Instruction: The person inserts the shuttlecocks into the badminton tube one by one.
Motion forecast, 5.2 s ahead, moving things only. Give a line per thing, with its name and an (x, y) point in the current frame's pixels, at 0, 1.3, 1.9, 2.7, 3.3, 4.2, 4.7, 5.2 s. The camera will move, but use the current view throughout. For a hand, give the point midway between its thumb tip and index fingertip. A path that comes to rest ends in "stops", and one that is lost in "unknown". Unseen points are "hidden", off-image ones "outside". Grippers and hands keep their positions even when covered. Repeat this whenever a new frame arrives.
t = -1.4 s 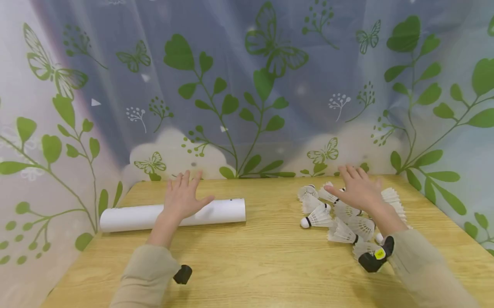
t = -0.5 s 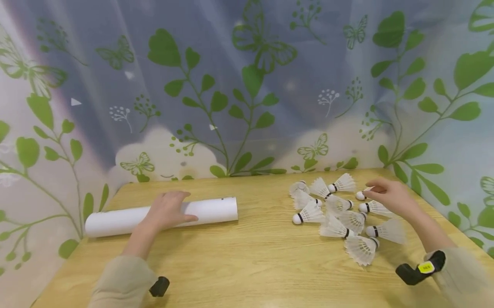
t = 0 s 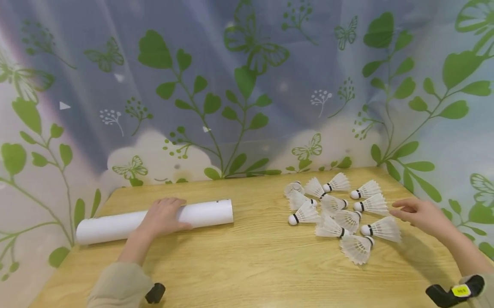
white badminton tube: (155, 222) (157, 220) (167, 214) (180, 212) (185, 213) (193, 214) (196, 214) (197, 215)
white shuttlecock: (383, 229) (390, 227) (393, 219) (347, 201) (307, 196) (281, 184) (277, 188) (276, 193)
left hand: (193, 211) (194, 210) (201, 202) (212, 200) (220, 200) (229, 202) (232, 204) (234, 206)
right hand: (383, 205) (388, 216) (393, 208) (351, 190) (308, 187) (283, 176) (276, 181) (276, 190)

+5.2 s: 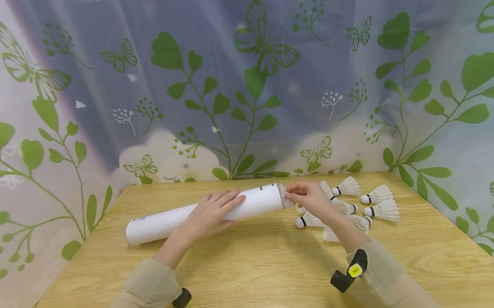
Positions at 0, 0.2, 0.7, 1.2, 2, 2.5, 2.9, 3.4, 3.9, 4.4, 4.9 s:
right hand: (283, 192) (285, 194) (280, 194) (279, 194) (283, 196) (311, 196) (342, 199) (378, 202) (390, 201) (381, 202) (376, 204)

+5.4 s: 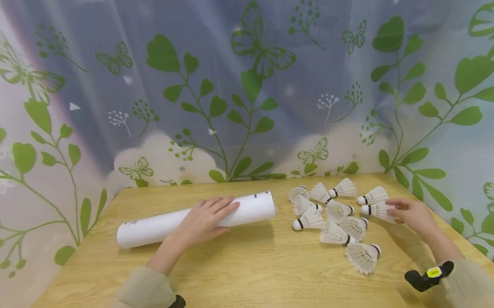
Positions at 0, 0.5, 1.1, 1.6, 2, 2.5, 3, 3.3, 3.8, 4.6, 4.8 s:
white shuttlecock: (381, 210) (387, 206) (377, 201) (348, 199) (323, 198) (297, 202) (285, 204) (280, 203) (275, 204) stops
right hand: (379, 203) (387, 199) (377, 194) (352, 191) (328, 190) (301, 193) (286, 196) (280, 198) (273, 198) (276, 206) (274, 206)

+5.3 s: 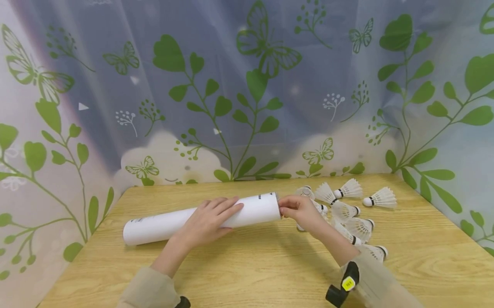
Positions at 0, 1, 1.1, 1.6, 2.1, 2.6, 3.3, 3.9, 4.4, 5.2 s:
white shuttlecock: (360, 228) (360, 228) (360, 228) (360, 228) (360, 228) (360, 228) (361, 229) (372, 226) (377, 224) (361, 212)
right hand: (276, 206) (285, 207) (290, 207) (329, 205) (364, 207) (362, 215) (358, 220) (373, 217) (381, 216) (365, 204)

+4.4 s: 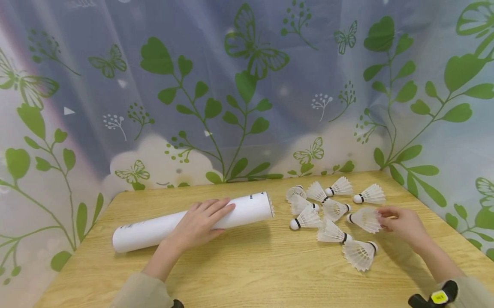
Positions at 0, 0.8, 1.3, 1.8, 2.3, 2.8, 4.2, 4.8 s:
white shuttlecock: (366, 220) (350, 209) (313, 205) (289, 205) (278, 204) (275, 206) hidden hidden
right hand: (371, 212) (354, 202) (321, 197) (297, 198) (282, 197) (277, 197) (268, 200) (274, 199)

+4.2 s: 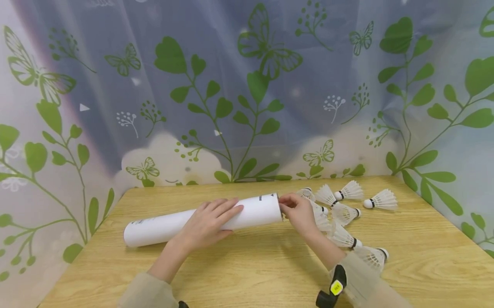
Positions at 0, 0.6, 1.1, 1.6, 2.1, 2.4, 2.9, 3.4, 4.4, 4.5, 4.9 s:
white shuttlecock: (374, 258) (374, 258) (374, 258) (374, 258) (374, 258) (374, 258) (372, 263) (372, 261) (385, 245) (384, 243) (367, 231)
right hand: (276, 201) (283, 201) (313, 201) (344, 208) (365, 226) (367, 238) (365, 246) (368, 246) (383, 232) (382, 230) (364, 217)

